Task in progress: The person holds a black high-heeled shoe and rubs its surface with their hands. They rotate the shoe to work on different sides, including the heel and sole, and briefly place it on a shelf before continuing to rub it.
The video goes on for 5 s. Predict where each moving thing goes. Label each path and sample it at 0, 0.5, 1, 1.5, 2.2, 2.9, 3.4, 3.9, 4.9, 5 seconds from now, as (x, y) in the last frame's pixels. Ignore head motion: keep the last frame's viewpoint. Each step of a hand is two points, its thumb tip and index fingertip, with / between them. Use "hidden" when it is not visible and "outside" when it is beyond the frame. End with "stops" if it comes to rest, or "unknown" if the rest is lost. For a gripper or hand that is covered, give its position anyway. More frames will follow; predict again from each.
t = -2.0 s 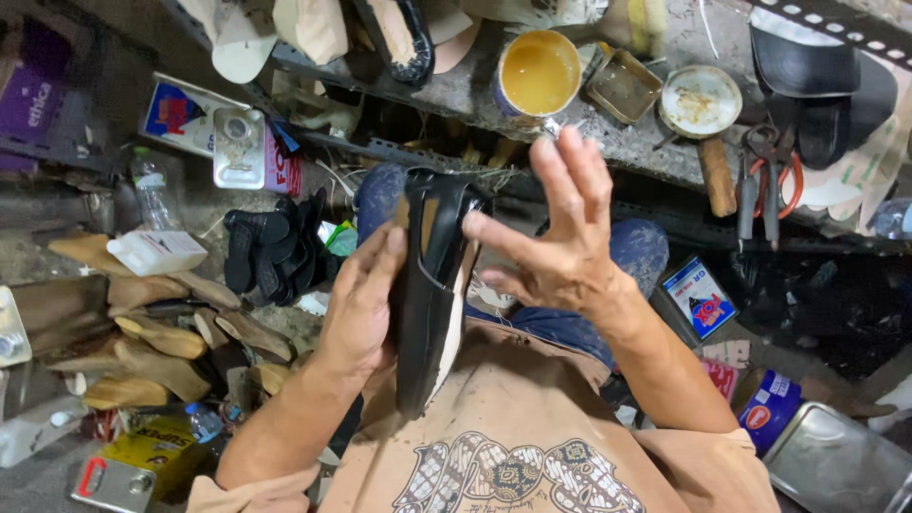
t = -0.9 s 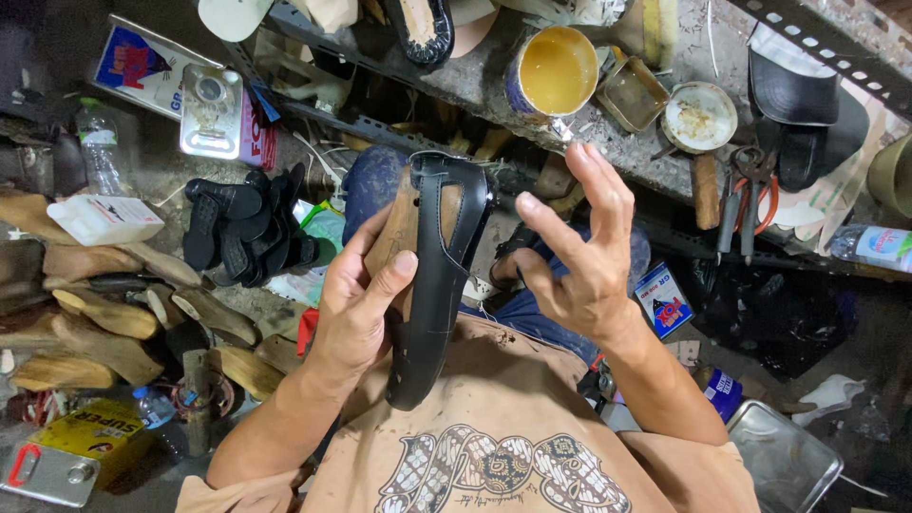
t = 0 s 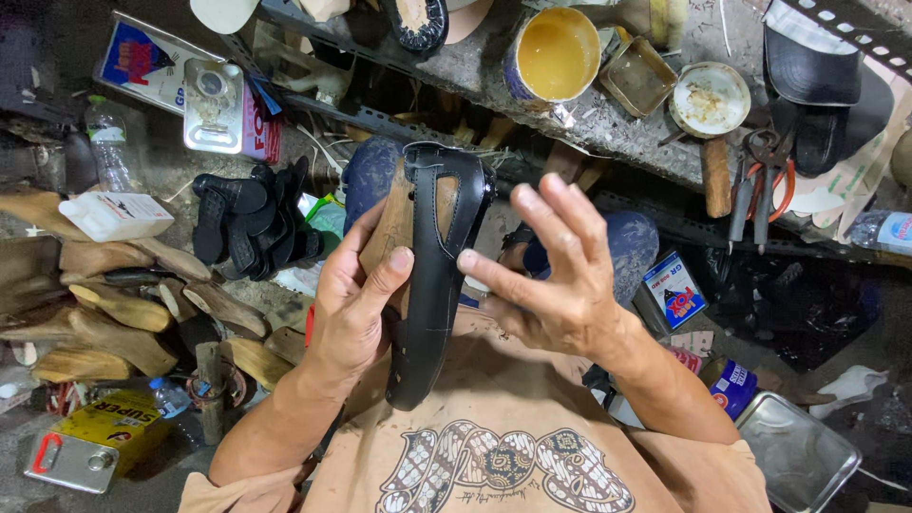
black leather shoe on a wooden last: (428, 271) (425, 270) (423, 272) (425, 272) (430, 283) (418, 274) (406, 229) (384, 234) (488, 295) (490, 300)
left hand: (404, 259)/(405, 206) (400, 260)/(397, 205) (396, 264)/(394, 207) (397, 273)/(394, 210) (396, 300)/(402, 228) (383, 257)/(382, 210) (360, 204)/(399, 198) (352, 229)/(393, 221) (449, 304)/(454, 255) (458, 316)/(463, 265)
right hand: (492, 320)/(464, 267) (491, 285)/(463, 255) (504, 264)/(480, 221) (507, 290)/(483, 241) (572, 251)/(580, 192) (518, 320)/(486, 307) (530, 231)/(587, 146) (533, 99)/(564, 55) (528, 420)/(512, 367) (537, 426)/(515, 395)

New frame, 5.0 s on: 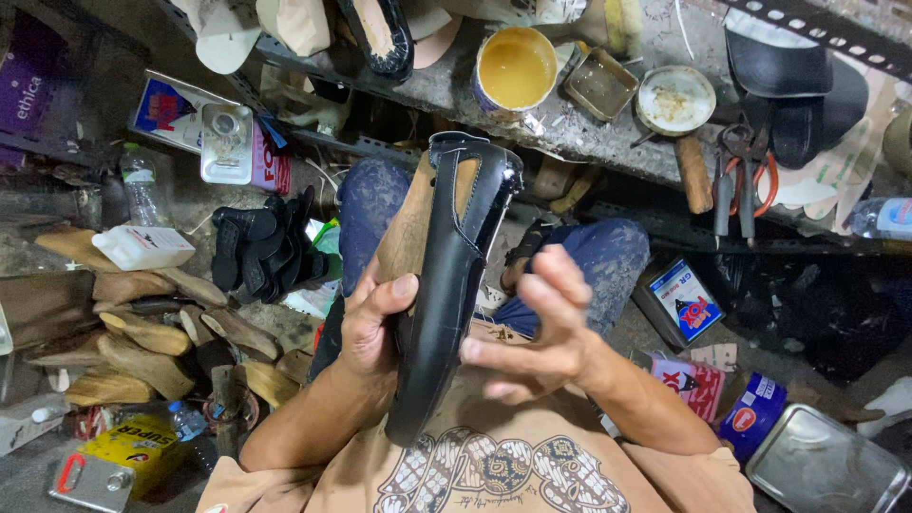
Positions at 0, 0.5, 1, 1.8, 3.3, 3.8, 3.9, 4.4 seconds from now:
black leather shoe on a wooden last: (443, 281) (451, 286) (439, 281) (435, 274) (425, 252) (418, 256) (415, 258) (411, 250)
left hand: (412, 295)/(417, 249) (425, 305)/(427, 213) (413, 298)/(414, 214) (405, 291)/(417, 233) (396, 249)/(427, 248) (400, 250)/(409, 255) (399, 241)/(410, 255) (397, 229)/(407, 239)
right hand: (494, 401)/(469, 370) (518, 346)/(490, 290) (505, 360)/(477, 313) (475, 378)/(459, 324) (449, 389)/(442, 331) (461, 397)/(440, 360) (465, 396)/(445, 370) (518, 254)/(508, 214)

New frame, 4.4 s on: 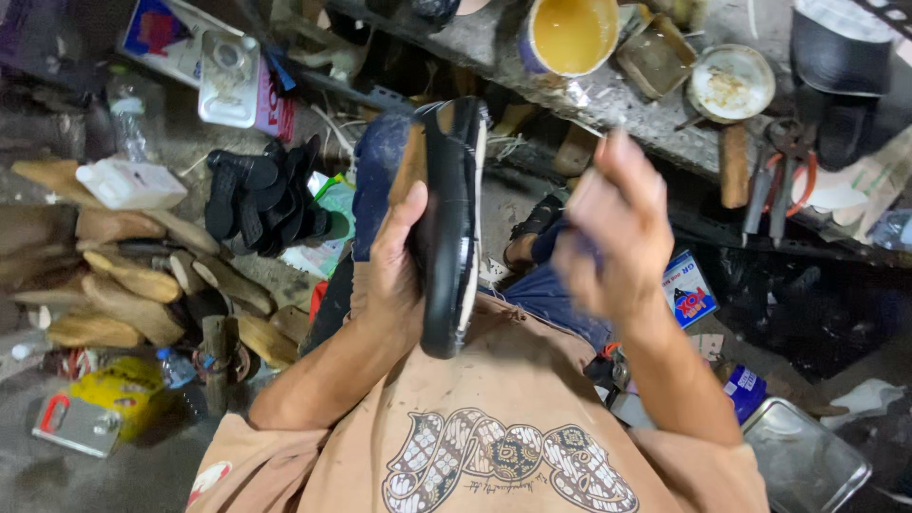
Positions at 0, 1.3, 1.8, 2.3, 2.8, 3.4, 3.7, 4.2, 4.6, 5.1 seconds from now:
black leather shoe on a wooden last: (449, 225) (472, 218) (479, 226) (482, 247) (482, 261) (483, 265) (482, 265) (479, 265) (474, 263) (472, 261)
left hand: (437, 201)/(445, 212) (463, 176)/(483, 196) (476, 180)/(480, 196) (472, 204)/(486, 210) (472, 221)/(488, 234) (477, 229)/(493, 243) (473, 225)/(491, 239) (470, 225)/(487, 239) (466, 231)/(480, 242) (458, 225)/(481, 240)
right hand: (566, 241)/(568, 198) (484, 368)/(476, 327) (515, 368)/(494, 298) (511, 343)/(497, 282) (508, 344)/(497, 306) (507, 334)/(496, 316) (508, 333)/(497, 308) (518, 335)/(506, 323) (520, 328)/(506, 314) (509, 359)/(490, 318)

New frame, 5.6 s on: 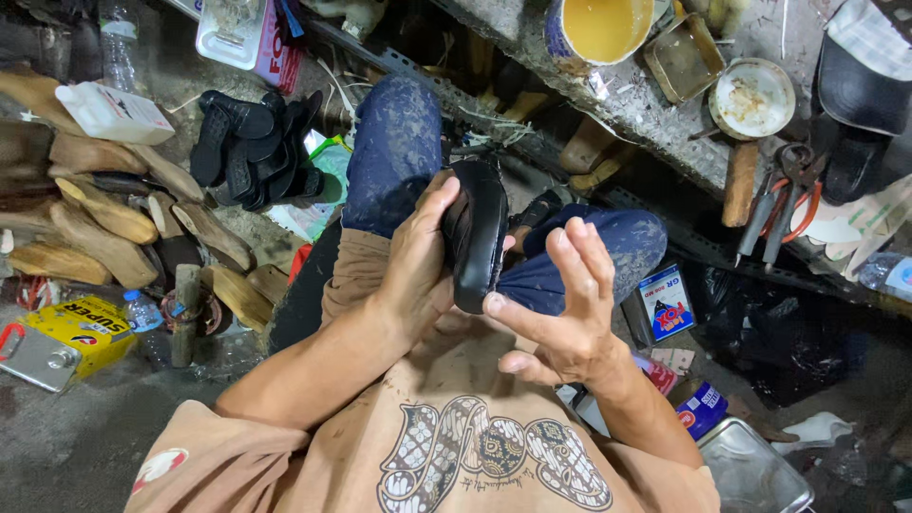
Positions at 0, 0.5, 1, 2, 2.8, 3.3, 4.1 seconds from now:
black leather shoe on a wooden last: (475, 232) (472, 228) (469, 222) (481, 213) (500, 225) (506, 237) (479, 224)
left hand: (460, 175)/(468, 188) (454, 179)/(474, 198) (457, 171)/(464, 195) (474, 181)/(478, 166) (497, 218)/(514, 155) (490, 241)/(504, 153) (467, 207)/(510, 213)
right hand: (506, 378)/(489, 316) (516, 356)/(497, 289) (507, 371)/(493, 308) (516, 362)/(503, 291) (581, 294)/(585, 247) (566, 284)/(561, 248) (629, 259)/(686, 212)

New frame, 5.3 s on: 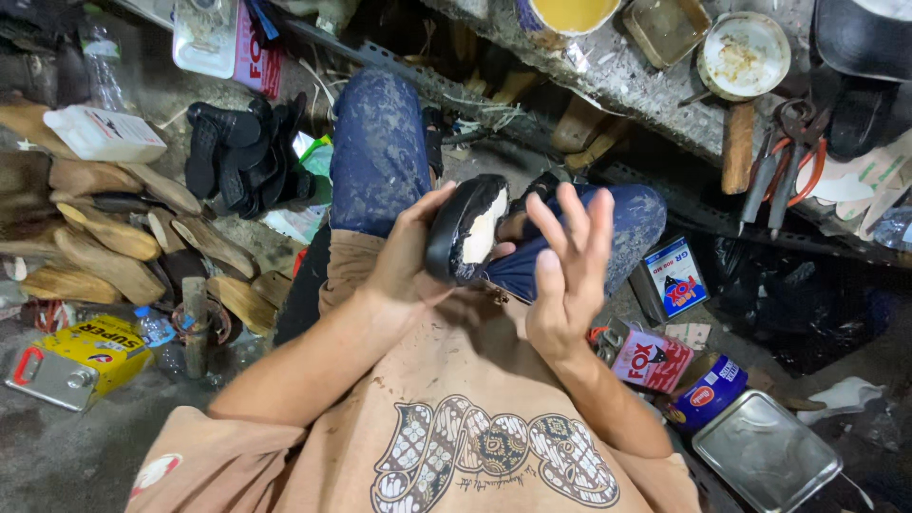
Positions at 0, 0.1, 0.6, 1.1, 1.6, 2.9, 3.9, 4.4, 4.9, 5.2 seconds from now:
black leather shoe on a wooden last: (466, 229) (469, 219) (469, 243) (402, 143) (421, 146) (468, 192) (467, 204) (464, 213) (455, 225) (451, 230)
left hand: (474, 182)/(492, 198) (463, 182)/(474, 191) (503, 207)/(529, 220) (316, 117)/(355, 93) (363, 121)/(427, 117) (434, 140)/(475, 164) (417, 167)/(477, 170) (414, 187)/(472, 171) (394, 219)/(471, 174) (381, 230)/(467, 176)
right hand: (548, 261)/(609, 207) (517, 281)/(545, 212) (562, 171)/(574, 123) (561, 51)/outside (562, 101)/(585, 30) (505, 226)/(482, 207) (494, 280)/(499, 220) (486, 299)/(482, 250) (483, 327)/(472, 279) (479, 344)/(466, 294)

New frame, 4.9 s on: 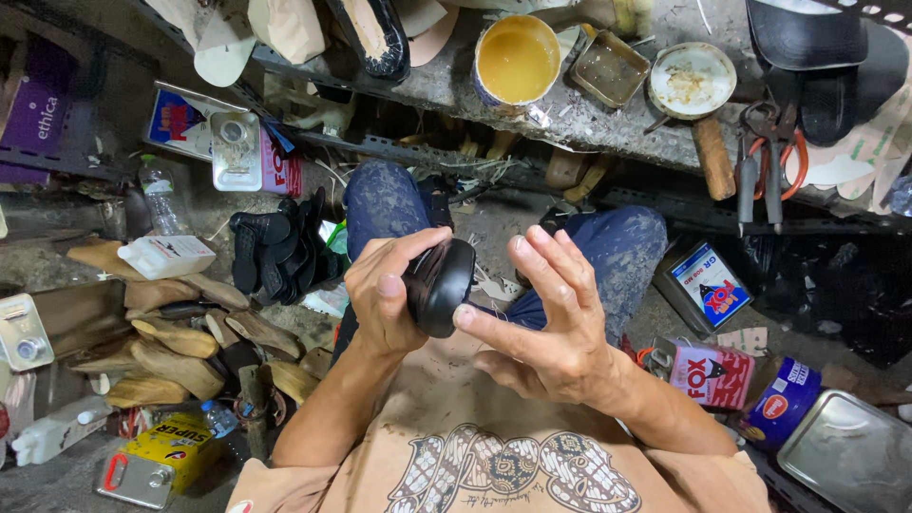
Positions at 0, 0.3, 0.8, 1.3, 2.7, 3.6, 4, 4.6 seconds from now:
black leather shoe on a wooden last: (439, 286) (435, 291) (429, 296) (427, 296) (428, 285) (433, 274) (435, 269) (396, 252)
left hand: (385, 292)/(448, 241) (375, 303)/(444, 243) (374, 312)/(435, 249) (370, 319)/(434, 251) (377, 299)/(432, 243) (404, 273)/(436, 238) (386, 259)/(435, 243) (372, 245)/(414, 228)
right hand: (476, 369)/(460, 329) (475, 385)/(457, 343) (484, 377)/(465, 314) (488, 371)/(465, 304) (471, 375)/(449, 328) (481, 326)/(463, 271) (470, 333)/(457, 277) (559, 218)/(582, 170)

